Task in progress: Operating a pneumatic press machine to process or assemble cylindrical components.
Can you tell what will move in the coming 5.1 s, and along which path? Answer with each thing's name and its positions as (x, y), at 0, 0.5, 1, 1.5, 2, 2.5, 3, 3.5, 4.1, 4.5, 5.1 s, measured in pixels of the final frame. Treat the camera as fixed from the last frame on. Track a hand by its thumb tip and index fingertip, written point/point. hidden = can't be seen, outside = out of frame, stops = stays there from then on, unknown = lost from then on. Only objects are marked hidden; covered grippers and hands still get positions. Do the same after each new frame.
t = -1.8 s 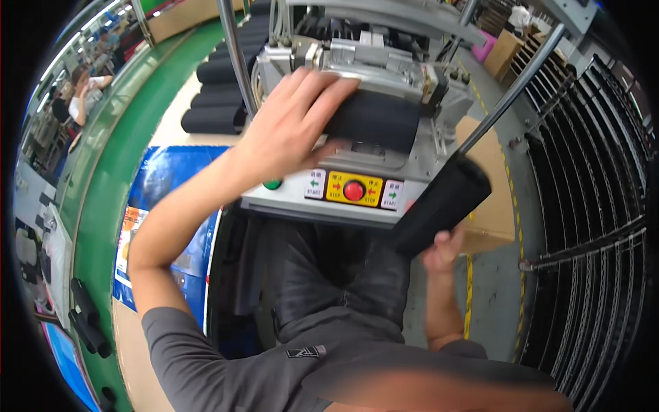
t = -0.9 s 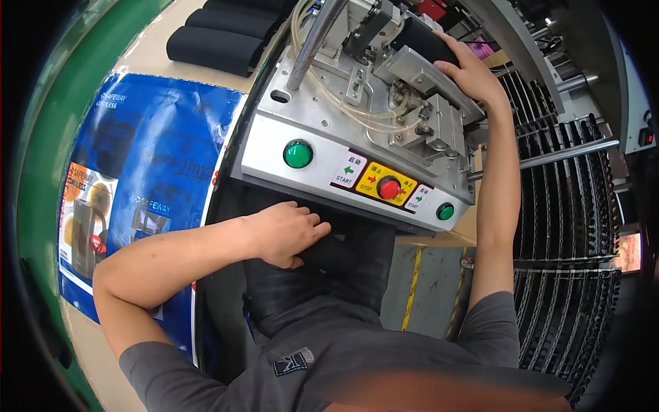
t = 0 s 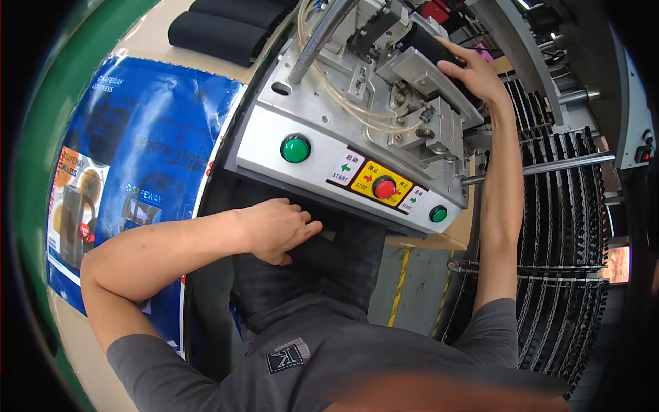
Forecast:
black fabric-covered sleeve: (311, 250) (319, 252) (317, 251) (314, 250) (293, 200) (302, 197) (262, 153) (210, 84) (203, 64) stops
black fabric-covered sleeve: (427, 45) (435, 51) (434, 47) (428, 44) (470, 85) stops
right hand: (439, 71)/(434, 41) (441, 71)/(440, 42) (442, 70)/(442, 42) (438, 64)/(437, 39) (461, 190)/(482, 175) (357, 225)/(353, 203) (358, 200)/(332, 189) (295, 232)/(293, 228) (288, 228)/(287, 224) (291, 227)/(288, 224) (294, 225)/(292, 220)

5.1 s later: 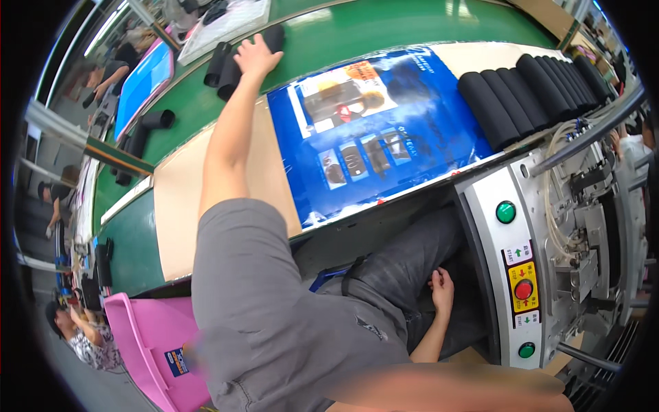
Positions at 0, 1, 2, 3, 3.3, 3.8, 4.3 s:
black fabric-covered sleeve: (615, 252) (615, 252) (615, 252) (441, 282) (446, 280) (442, 286) (439, 289)
black fabric-covered sleeve: (266, 43) (488, 282) (506, 309) (611, 277) (616, 221) (612, 215) (609, 212)
left hand: (275, 51)/(254, 42) (465, 276)/(501, 257) (519, 321)/(555, 289) (428, 273)/(461, 278) (430, 268)/(462, 271) (428, 270)/(457, 272) (426, 273)/(454, 275)
right hand: (433, 273)/(434, 269) (444, 300)/(475, 268) (472, 321)/(512, 303) (588, 294)/(625, 283) (612, 242)/(630, 215) (607, 237)/(620, 211) (604, 234)/(612, 210)

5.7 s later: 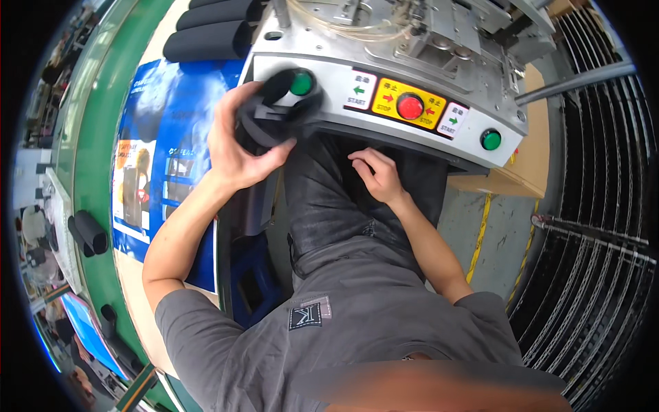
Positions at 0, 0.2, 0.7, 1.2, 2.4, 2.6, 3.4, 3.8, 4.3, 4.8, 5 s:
black fabric-covered sleeve: (276, 109) (242, 90) outside outside outside stops
black fabric-covered sleeve: hidden hidden hidden hidden hidden outside outside outside outside (348, 192) (350, 184)
black fabric-covered sleeve: (93, 232) (93, 232) (93, 232) (93, 232) (121, 49) (313, 53) (349, 144) (416, 138) (474, 153) outside outside
left hand: (278, 131)/(259, 90) (225, 92)/(249, 77) (171, 2)/outside outside (63, 121)/(108, 84) (196, 104)/(279, 92) (348, 188)/(327, 134) (468, 30)/outside outside (327, 197)/(351, 170) (329, 192)/(351, 161)
right hand: (357, 164)/(353, 159) (356, 177)/(357, 171) (348, 179)/(348, 170) (346, 171)/(346, 162) (354, 206)/(348, 168) (335, 208)/(339, 137) (347, 176)/(377, 123) (414, 183)/(419, 122) (497, 186)/(458, 138) outside outside

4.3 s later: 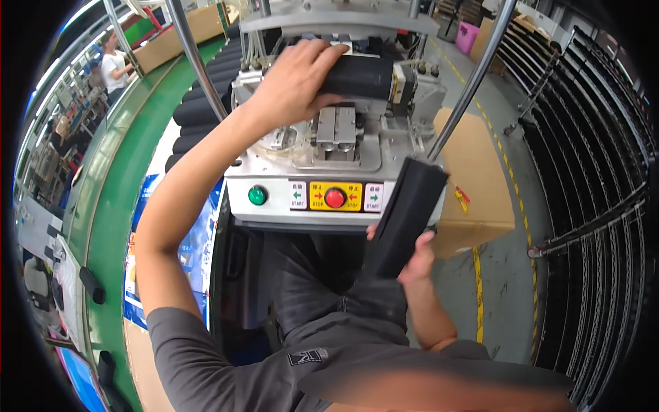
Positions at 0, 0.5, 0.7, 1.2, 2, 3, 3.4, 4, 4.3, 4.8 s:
black fabric-covered sleeve: (345, 76) (313, 277) (313, 270) (315, 274) (311, 261) (220, 208) (196, 189) (200, 123) (199, 126) (193, 128)
black fabric-covered sleeve: (408, 218) (353, 67) (349, 63) (346, 65) hidden hidden hidden hidden hidden hidden
black fabric-covered sleeve: (92, 285) (92, 285) (92, 285) (92, 285) (92, 285) (92, 285) (92, 285) (92, 285) (92, 285) (91, 262)
left hand: (332, 97)/(346, 51) (298, 283)/(313, 259) (299, 279)/(312, 252) (301, 283)/(313, 257) (296, 274)/(309, 245) (214, 207)/(232, 196) (187, 191)/(200, 180) (188, 132)/(202, 103) (188, 136)/(191, 108) (98, 259)/(96, 283)
right hand: (428, 237)/(387, 211) (368, 86)/(362, 46) (361, 74)/(350, 48) (356, 77)/(344, 56) (379, 108)/(364, 79) (327, 264)/(327, 262) (324, 271)/(325, 267) (324, 267)/(324, 260) (323, 270)/(322, 262) (332, 272)/(331, 265)

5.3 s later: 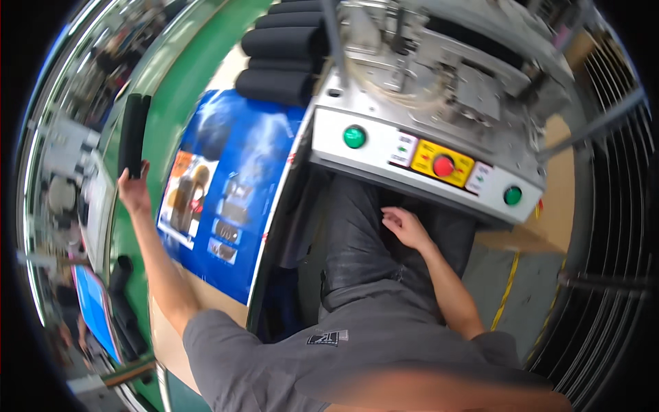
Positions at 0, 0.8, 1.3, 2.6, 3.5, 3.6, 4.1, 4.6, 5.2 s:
black fabric-covered sleeve: (472, 39) (472, 39) (472, 39) (378, 238) (386, 235) (386, 236) (385, 237) (361, 184) (331, 148)
black fabric-covered sleeve: (133, 136) (394, 195) (387, 186) (527, 74) (471, 30) (472, 32) (463, 30) (480, 38) (480, 38)
left hand: (126, 171)/(130, 158) (382, 233)/(389, 190) (376, 226)/(365, 184) (363, 243)/(392, 220) (362, 236)/(383, 213) unknown
right hand: (388, 223)/(386, 213) (385, 239)/(388, 199) (380, 215)/(411, 176) (521, 112)/(549, 65) (488, 49)/(478, 20) (488, 49)/(477, 22) (479, 50)/(474, 31) (541, 165)/(562, 148) (398, 218)/(394, 212)

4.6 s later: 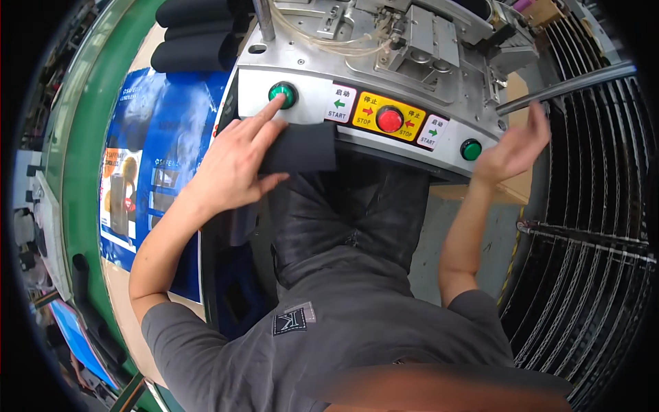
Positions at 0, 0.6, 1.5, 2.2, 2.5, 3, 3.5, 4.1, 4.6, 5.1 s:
black fabric-covered sleeve: (291, 148) (251, 113) (230, 105) (176, 85) (175, 87) (168, 87) stops
black fabric-covered sleeve: (471, 6) (471, 6) (471, 6) (471, 6) (471, 6) (471, 6) (471, 6) (471, 6) outside (338, 187)
black fabric-covered sleeve: hidden (77, 273) (77, 273) (77, 273) (77, 273) (77, 273) (81, 176) (464, 169) (463, 172) (507, 48)
left hand: (274, 175)/(284, 129) (263, 146)/(254, 106) (219, 108)/(248, 92) (182, 100)/(188, 59) (180, 104)/(184, 60) (78, 211)/(63, 221) (66, 206)/(62, 190) (361, 263)/(405, 222) outside (312, 192)/(353, 156)
right hand: (503, 113)/(527, 96) (340, 178)/(334, 173) (276, 155)/(272, 158) (335, 181)/(335, 178) (331, 183)/(331, 178) (339, 177)/(337, 170) (331, 178)/(325, 165) (442, 218)/(421, 139) (472, 198)/(455, 153) (487, 92)/(536, 50)

